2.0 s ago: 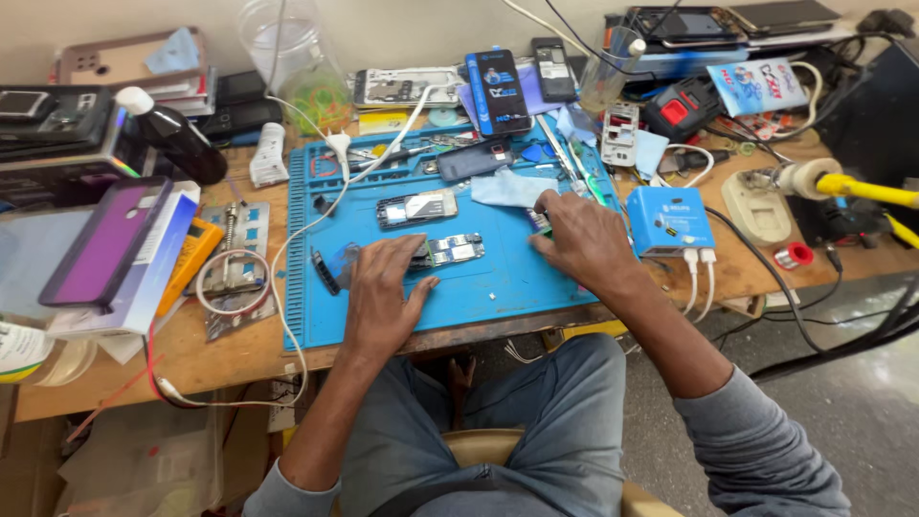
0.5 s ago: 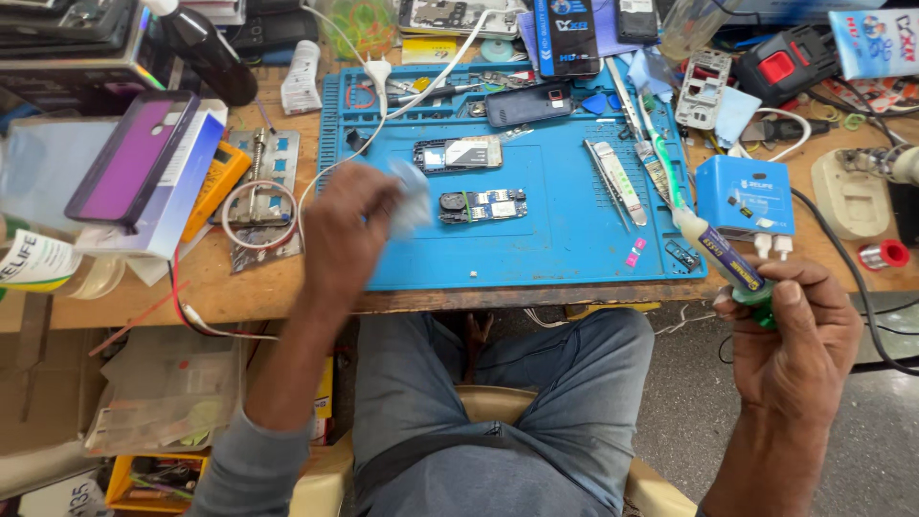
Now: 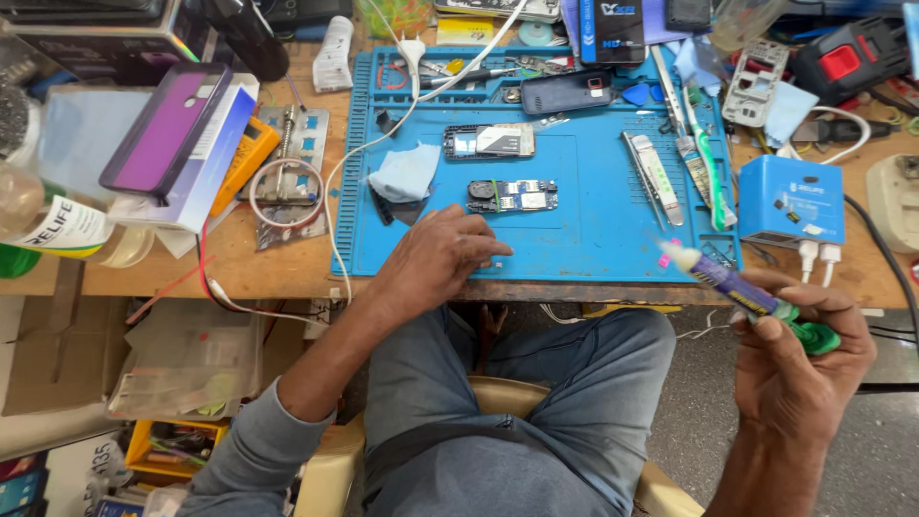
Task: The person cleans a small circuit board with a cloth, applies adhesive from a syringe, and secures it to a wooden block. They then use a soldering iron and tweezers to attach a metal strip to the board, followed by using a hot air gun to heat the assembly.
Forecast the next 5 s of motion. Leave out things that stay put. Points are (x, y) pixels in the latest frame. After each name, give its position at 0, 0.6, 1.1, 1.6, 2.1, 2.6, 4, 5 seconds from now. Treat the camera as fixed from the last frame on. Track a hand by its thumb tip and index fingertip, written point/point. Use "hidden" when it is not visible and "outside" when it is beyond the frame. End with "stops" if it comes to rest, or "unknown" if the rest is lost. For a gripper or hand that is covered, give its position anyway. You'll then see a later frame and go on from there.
flux syringe with green plunger: (741, 293) (727, 272) (630, 241) (625, 241) (624, 244) (627, 247) (625, 247) (612, 195)
tiny silver metal component: (498, 264) (498, 264) (498, 264) (542, 262) stops
left hand: (489, 263)/(504, 255) (521, 253)/(518, 240) (522, 285)/(530, 266) (525, 298)/(539, 276) (529, 298)/(541, 275) (528, 300)/(538, 274) (526, 298)/(540, 275) (515, 271)/(523, 246)
right hand: (768, 320)/(789, 311) (764, 270)/(816, 249) (639, 235)/(713, 215) (634, 241)/(703, 221) (631, 243)/(697, 222) (637, 244)/(705, 229) (634, 245)/(705, 228) (596, 171)/(627, 107)

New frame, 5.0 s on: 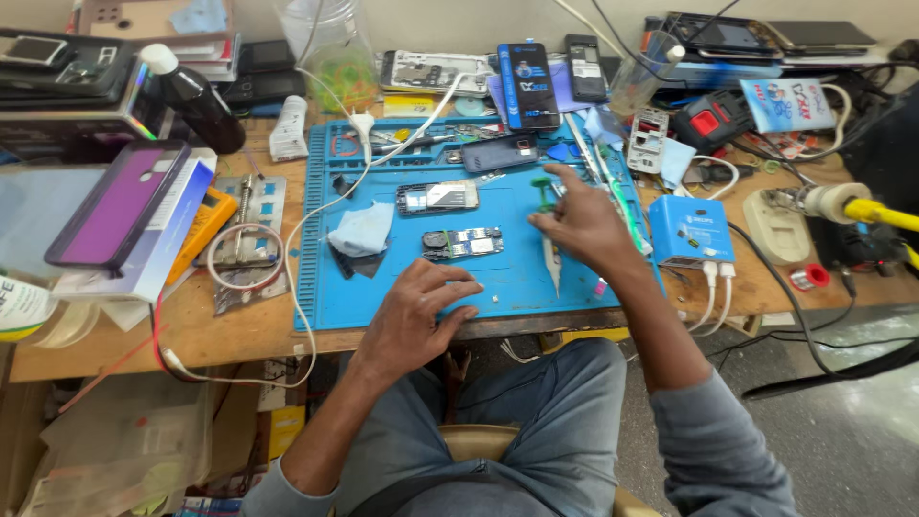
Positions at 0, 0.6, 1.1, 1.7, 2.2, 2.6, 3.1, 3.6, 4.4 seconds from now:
small phone circuit board: (462, 243) (462, 243) (462, 243) (462, 243) (462, 243) (464, 244) (432, 262) (447, 281) (451, 290)
red solder wire spool: (808, 277) (808, 277) (787, 279) (658, 142) (621, 114) stops
tiny silver metal component: (495, 299) (495, 299) (495, 299) (495, 299) (495, 299) (495, 299) (495, 299) (512, 248) (495, 230)
left hand: (472, 312)/(477, 288) (451, 313)/(459, 282) (438, 310)/(445, 282) (462, 310)/(462, 276) (460, 293)/(456, 256) (447, 264)/(440, 206) (415, 293)/(398, 235) (425, 307)/(414, 247) (431, 323)/(424, 261)
right hand: (534, 218)/(552, 163) (825, 281)/(850, 264) (769, 280)/(797, 283) (636, 150)/(648, 136) (624, 157)/(636, 143) (548, 280)/(549, 265) (503, 312)/(496, 272) (520, 252)/(507, 220) (571, 247)/(582, 230)

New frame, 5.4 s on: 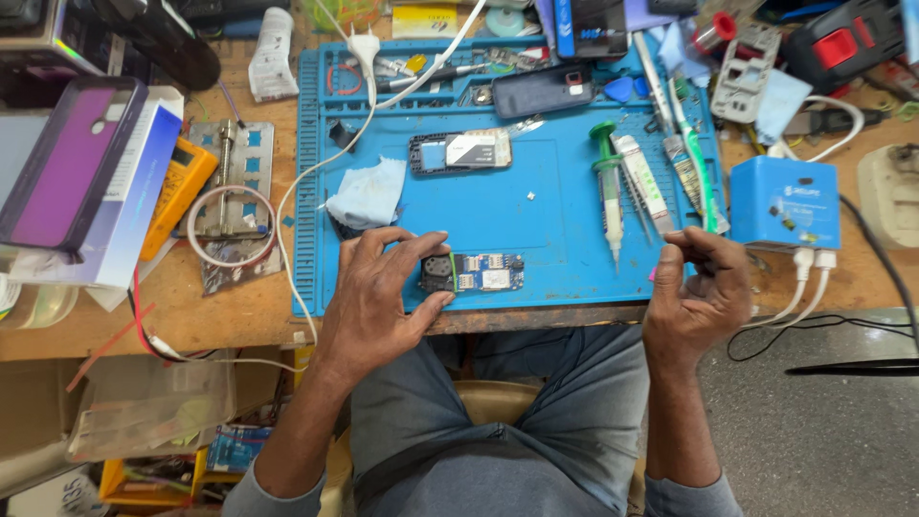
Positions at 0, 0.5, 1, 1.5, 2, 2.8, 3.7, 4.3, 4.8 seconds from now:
green and white toothbrush: (695, 157) (695, 157) (695, 157) (694, 125) (512, 150) (82, 209) (51, 262) (248, 344) (576, 336)
left hand: (446, 302)/(439, 234) (451, 299)/(442, 226) (455, 294)/(444, 229) (168, 378)/(93, 365) outside outside outside outside unknown
right hand: (670, 247)/(691, 234) (598, 203)/(614, 167) (739, 147)/(744, 135) (708, 139)/(701, 104) (559, 118)/(553, 46) (10, 191)/outside outside (209, 329)/(178, 276) (573, 358)/(574, 301)

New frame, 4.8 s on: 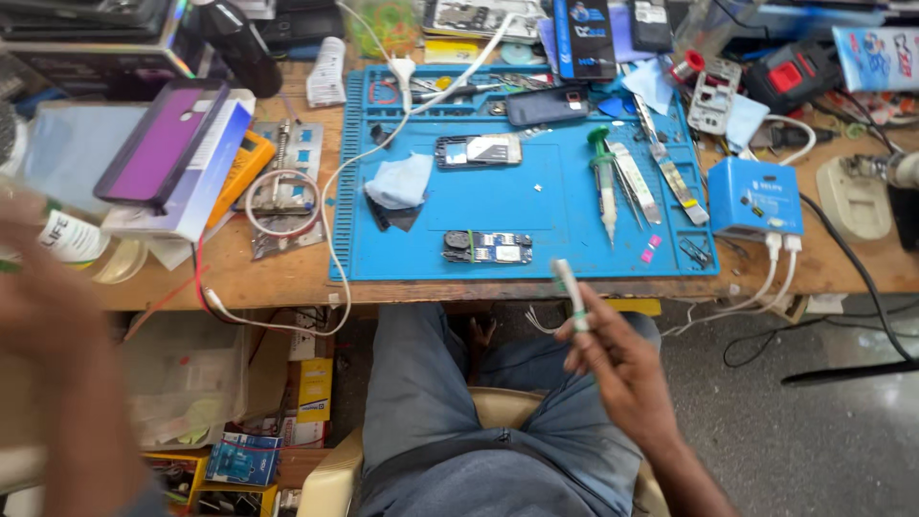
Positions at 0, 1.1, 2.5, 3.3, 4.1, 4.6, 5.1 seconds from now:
small phone circuit board: (487, 247) (483, 274) stops
green and white toothbrush: (579, 314) (558, 310) (583, 292) (581, 301) (558, 320) (558, 305) (546, 316)
right hand: (576, 336)/(576, 284) (568, 329)/(540, 297) (586, 315)/(562, 284) (578, 320)/(550, 294) (560, 332)/(537, 301) (565, 322)/(540, 288) (562, 326)/(534, 292)

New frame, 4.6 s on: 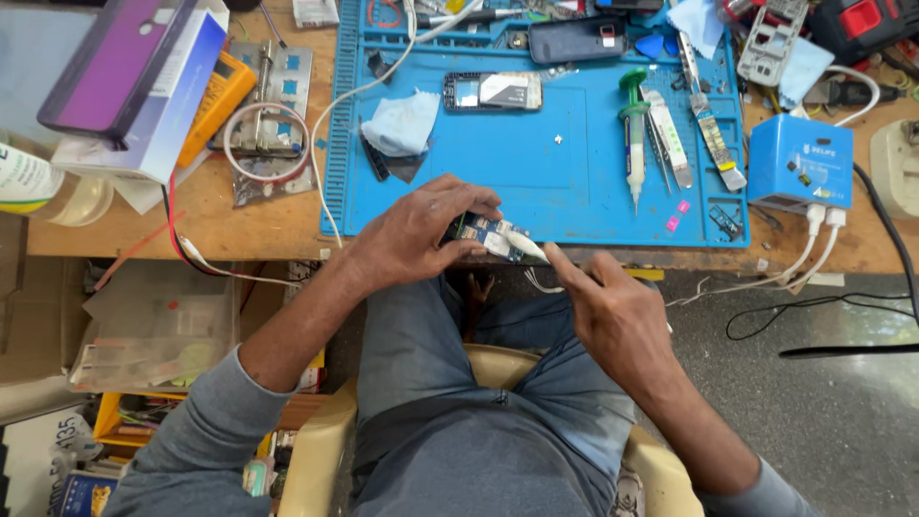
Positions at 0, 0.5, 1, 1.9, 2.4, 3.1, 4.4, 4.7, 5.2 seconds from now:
light blue cleaning cloth: (401, 124) (401, 124) (401, 124) (401, 124) (401, 124) (401, 124) (605, 193) (540, 193) (547, 189)
small phone circuit board: (488, 234) (488, 235) (490, 234) (492, 236) (489, 192) stops
green and white toothbrush: (567, 271) (553, 283) (572, 288) (598, 273) (713, 184) (661, 148) (681, 110) stops
left hand: (480, 253)/(496, 199) (482, 253)/(496, 200) (479, 253)/(497, 199) (484, 253)/(498, 199) (487, 213)/(490, 157) (499, 208)/(503, 150) (484, 208)/(489, 155) (485, 210)/(489, 167) (485, 209)/(489, 168)
right hand: (572, 290)/(549, 253) (570, 293)/(544, 256) (579, 293)/(558, 254) (587, 289)/(562, 253) (691, 209)/(703, 145) (628, 132)/(661, 80) (602, 197)/(605, 169) (556, 223)/(537, 196) (568, 211)/(546, 191)

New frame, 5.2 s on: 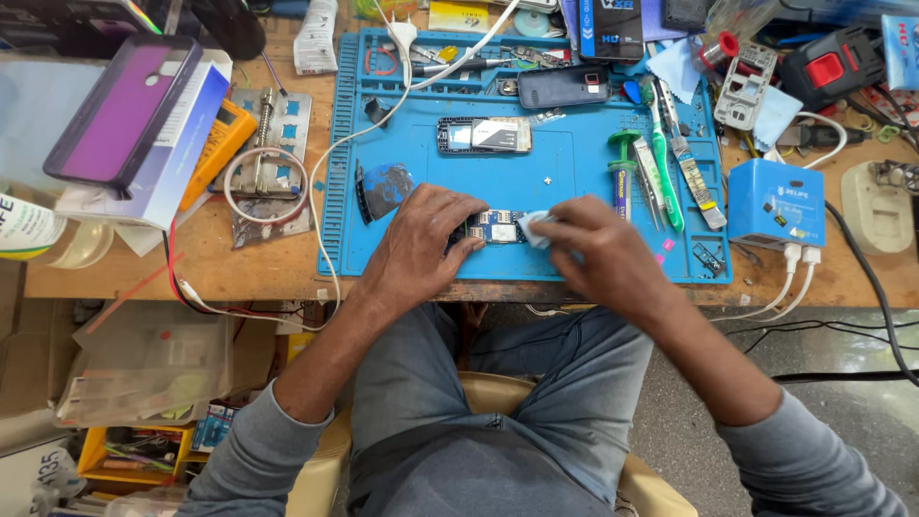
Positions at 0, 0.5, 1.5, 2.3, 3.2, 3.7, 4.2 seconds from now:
flux syringe with green plunger: (622, 181) (622, 181) (621, 208) (608, 206) stops
light blue cleaning cloth: (537, 228) (657, 119) stops
right hand: (559, 247)/(537, 228) (632, 177)/(657, 130) (603, 223)/(702, 200) (593, 228)/(681, 201) stops

